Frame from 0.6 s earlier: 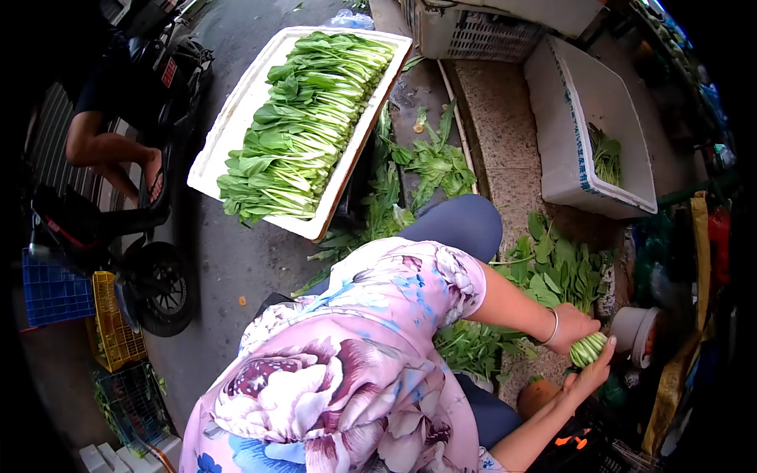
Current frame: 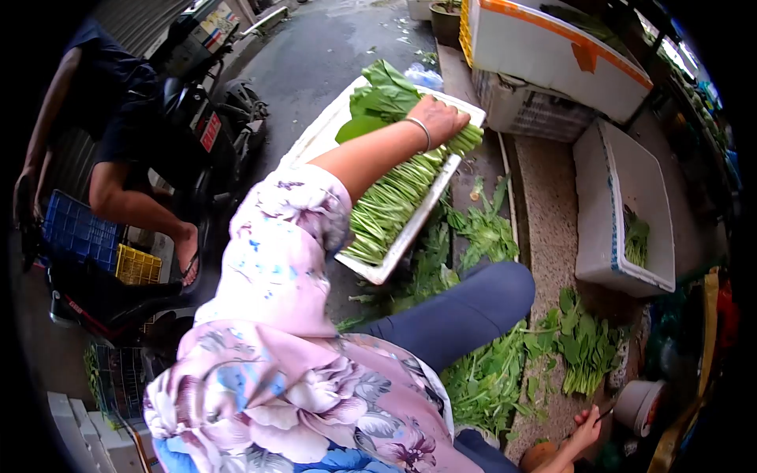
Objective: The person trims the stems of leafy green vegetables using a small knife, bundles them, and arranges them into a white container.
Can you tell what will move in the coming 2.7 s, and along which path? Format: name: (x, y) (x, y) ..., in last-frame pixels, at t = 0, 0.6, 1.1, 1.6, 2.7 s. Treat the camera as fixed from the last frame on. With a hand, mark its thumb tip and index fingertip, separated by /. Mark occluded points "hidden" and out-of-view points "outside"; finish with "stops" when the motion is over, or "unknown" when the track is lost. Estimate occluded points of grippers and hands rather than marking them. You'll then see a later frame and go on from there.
small knife: (601, 416) hidden hidden hidden (585, 412)
left hand: (452, 128)/(459, 125) (413, 157)/(419, 145) unknown
right hand: (598, 408)/(593, 406) (586, 378)/(582, 379) unknown

